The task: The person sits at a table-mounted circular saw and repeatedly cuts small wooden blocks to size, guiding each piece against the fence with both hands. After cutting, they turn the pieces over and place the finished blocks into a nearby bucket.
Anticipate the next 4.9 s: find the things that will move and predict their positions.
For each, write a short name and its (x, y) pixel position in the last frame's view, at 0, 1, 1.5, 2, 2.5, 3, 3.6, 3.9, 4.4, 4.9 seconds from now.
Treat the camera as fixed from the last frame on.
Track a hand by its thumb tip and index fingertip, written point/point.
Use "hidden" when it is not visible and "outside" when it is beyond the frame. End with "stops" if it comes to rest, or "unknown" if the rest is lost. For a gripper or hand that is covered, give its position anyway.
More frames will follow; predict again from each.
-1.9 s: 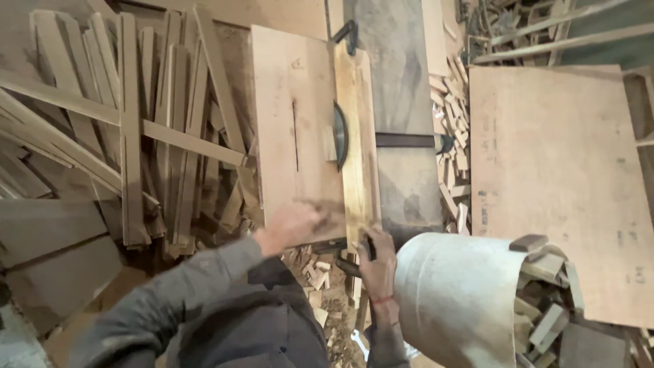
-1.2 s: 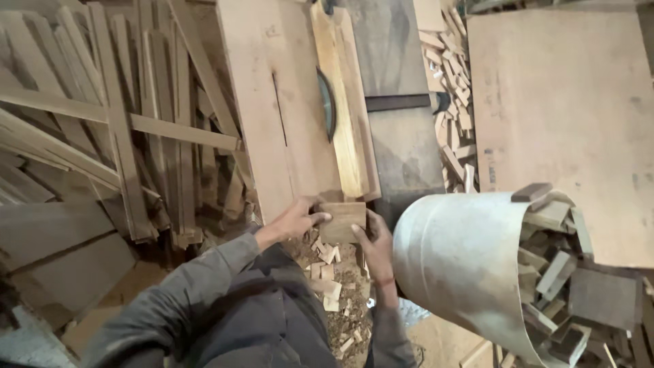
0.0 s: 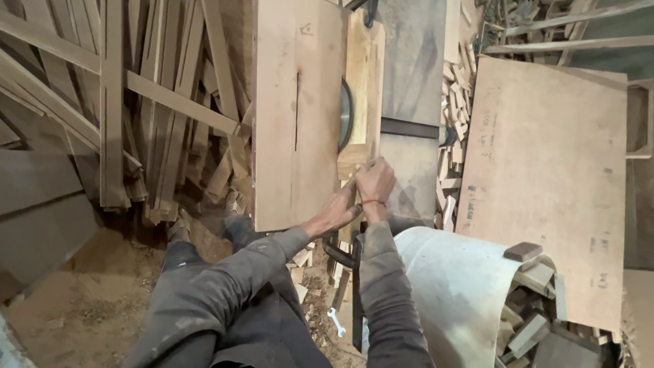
light brown wooden block: (354, 162) (355, 148) (355, 147) (358, 137) (372, 182) (314, 207) (349, 185) (354, 176) (353, 177) (355, 158)
left hand: (358, 207)/(359, 171) (366, 189)/(363, 156) (369, 187)/(365, 157) (373, 180)/(368, 149) (341, 203)/(339, 171) (305, 212)/(307, 203) (335, 217)/(336, 192) (356, 214)/(352, 180) (358, 223)/(355, 188) (363, 202)/(360, 171)
right hand: (360, 166)/(370, 165) (361, 149)/(373, 149) (361, 146)/(374, 147) (360, 137)/(373, 137) (379, 193)/(388, 191) (331, 259)/(333, 250) (358, 196)/(361, 193) (362, 181)/(369, 182) (361, 181)/(371, 183) (364, 161)/(372, 164)

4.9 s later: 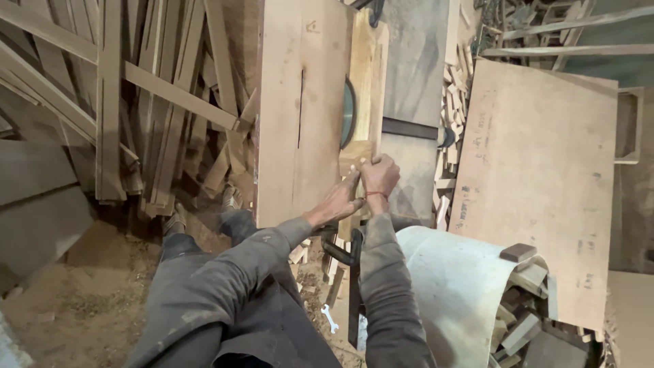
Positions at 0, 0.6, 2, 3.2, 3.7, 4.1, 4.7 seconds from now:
light brown wooden block: (356, 156) (356, 148) (365, 128) (306, 288) hidden hidden hidden
dark brown square wooden block: (555, 355) (555, 355) (555, 355) (555, 355) (562, 361) (477, 317) (330, 241)
left hand: (363, 201)/(360, 169) (364, 189)/(361, 154) (368, 170)/(369, 142) (294, 270)/(301, 247) (280, 257)/(278, 245) (295, 232)/(299, 224) (322, 237)/(327, 225)
right hand: (364, 160)/(372, 163) (367, 147)/(375, 151) (366, 123)/(378, 128) (311, 294)/(306, 295) (560, 361)/(559, 361) (452, 179)/(461, 173) (353, 262)/(363, 252)

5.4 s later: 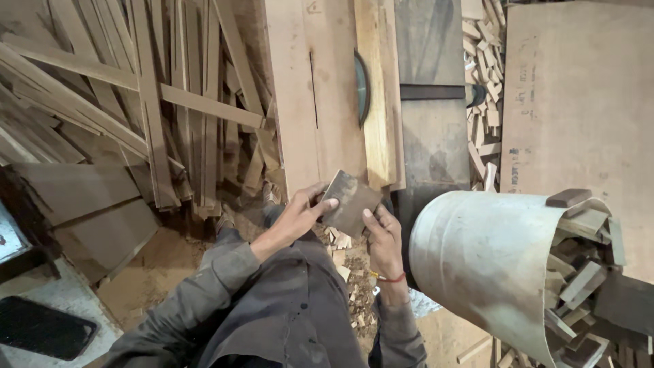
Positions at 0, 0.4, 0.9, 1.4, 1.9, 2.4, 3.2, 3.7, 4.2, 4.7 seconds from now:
dark brown square wooden block: (349, 203) (350, 210) (355, 206) (378, 157) (376, 159) (378, 136) (377, 120) (375, 110) (374, 100) (384, 65)
left hand: (335, 202)/(342, 189) (332, 217)/(335, 201) (330, 210)/(336, 195) (368, 184)/(370, 159) (381, 188)/(375, 159) (384, 166)/(374, 133) (387, 163)/(382, 130) (393, 153)/(383, 117) (391, 147)/(385, 108) (361, 177)/(358, 153)
right hand: (365, 212)/(358, 197) (358, 222)/(365, 207) (362, 217)/(367, 201) (383, 163)/(391, 157) (386, 168)/(396, 167) (385, 144)/(395, 143) (385, 127)/(396, 125) (385, 115)/(395, 115) (381, 103)/(393, 102) (388, 68)/(399, 66)

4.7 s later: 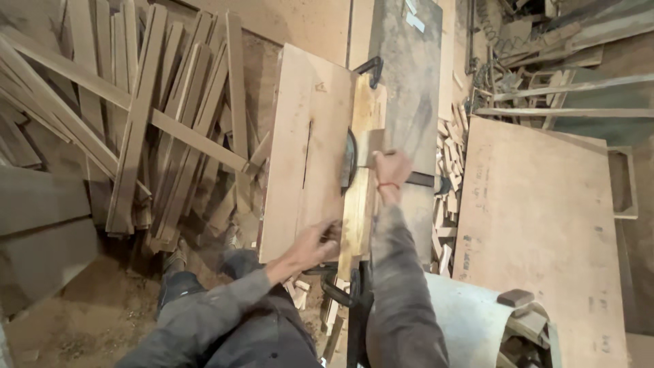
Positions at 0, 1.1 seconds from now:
dark brown square wooden block: (372, 146) (337, 282)
left hand: (334, 242)/(336, 218) (297, 246)/(300, 235)
right hand: (375, 149)/(384, 150) (342, 281)/(343, 273)

